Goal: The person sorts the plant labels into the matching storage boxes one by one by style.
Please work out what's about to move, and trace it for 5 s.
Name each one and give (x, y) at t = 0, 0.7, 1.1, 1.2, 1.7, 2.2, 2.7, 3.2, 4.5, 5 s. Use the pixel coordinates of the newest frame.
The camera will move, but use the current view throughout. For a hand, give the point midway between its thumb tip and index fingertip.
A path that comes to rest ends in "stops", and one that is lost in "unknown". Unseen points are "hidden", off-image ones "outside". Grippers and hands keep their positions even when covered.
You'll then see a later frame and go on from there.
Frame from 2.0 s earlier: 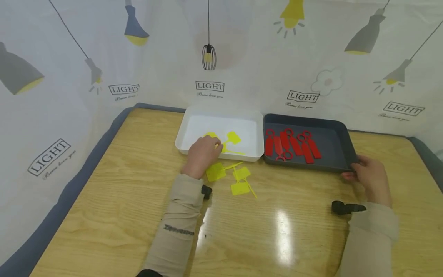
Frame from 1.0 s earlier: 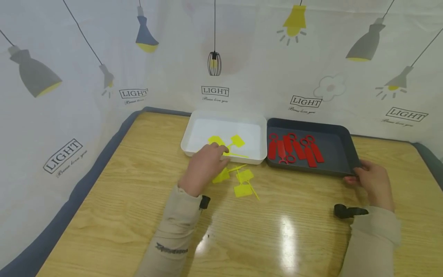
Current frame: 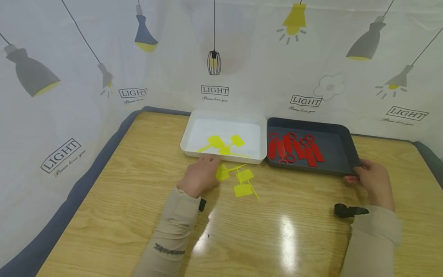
yellow plant label: hidden hidden hidden hidden hidden (216, 183) (222, 174) (224, 161) (218, 129) (218, 138)
left hand: (219, 168) (216, 171) (216, 171) (217, 171) (219, 174) (219, 173) (220, 163) (222, 157) (221, 135) (222, 139)

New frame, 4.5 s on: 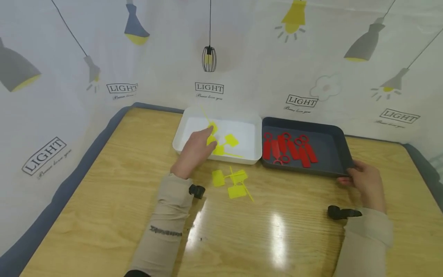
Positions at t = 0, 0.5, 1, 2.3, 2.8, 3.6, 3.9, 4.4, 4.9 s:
yellow plant label: (213, 129) (213, 137) (217, 141) (221, 140) stops
left hand: (216, 135) (216, 139) (220, 143) (220, 146) (223, 142) (228, 156) (225, 166) (225, 175) (221, 174)

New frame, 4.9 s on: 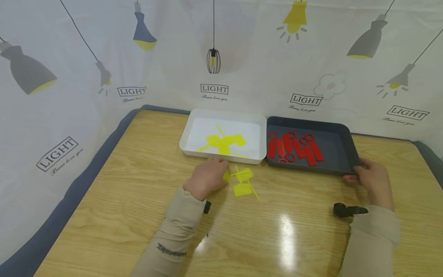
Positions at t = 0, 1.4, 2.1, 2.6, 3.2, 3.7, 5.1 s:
yellow plant label: (226, 176) (227, 178) (231, 183) (235, 164) (235, 151) (239, 149) (243, 152)
left hand: (226, 173) (227, 177) (231, 171) (232, 155) (233, 145) (238, 147) (239, 150)

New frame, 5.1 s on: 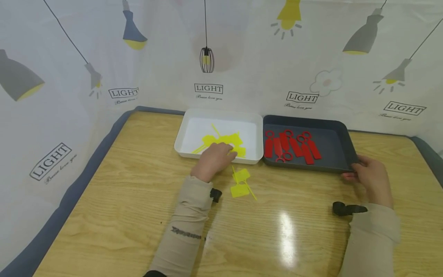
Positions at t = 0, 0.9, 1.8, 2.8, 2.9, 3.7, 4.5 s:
yellow plant label: (240, 190) (240, 190) (240, 190) (241, 192) (241, 193) (245, 188) (243, 167)
left hand: (235, 151) (244, 152) (235, 170) (230, 172) (229, 174) (223, 180) (229, 169)

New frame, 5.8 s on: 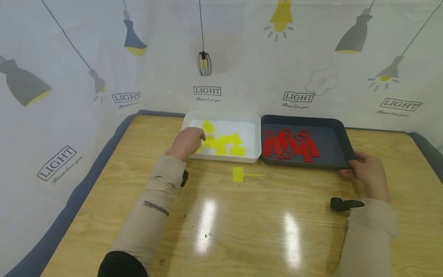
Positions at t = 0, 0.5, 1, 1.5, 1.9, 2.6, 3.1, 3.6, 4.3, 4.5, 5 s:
left hand: (203, 139) (204, 140) (204, 141) (203, 142) (208, 138) (233, 145) (243, 167) (241, 174) (241, 173) (239, 171) (237, 175)

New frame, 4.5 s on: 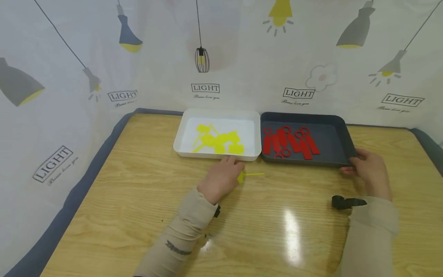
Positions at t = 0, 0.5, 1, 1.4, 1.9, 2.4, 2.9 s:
yellow plant label: (241, 177) (240, 180) (239, 181) (238, 183) (238, 175) (236, 152) (240, 139)
left hand: (239, 170) (236, 174) (237, 176) (238, 176) (237, 167) (234, 149) (240, 138)

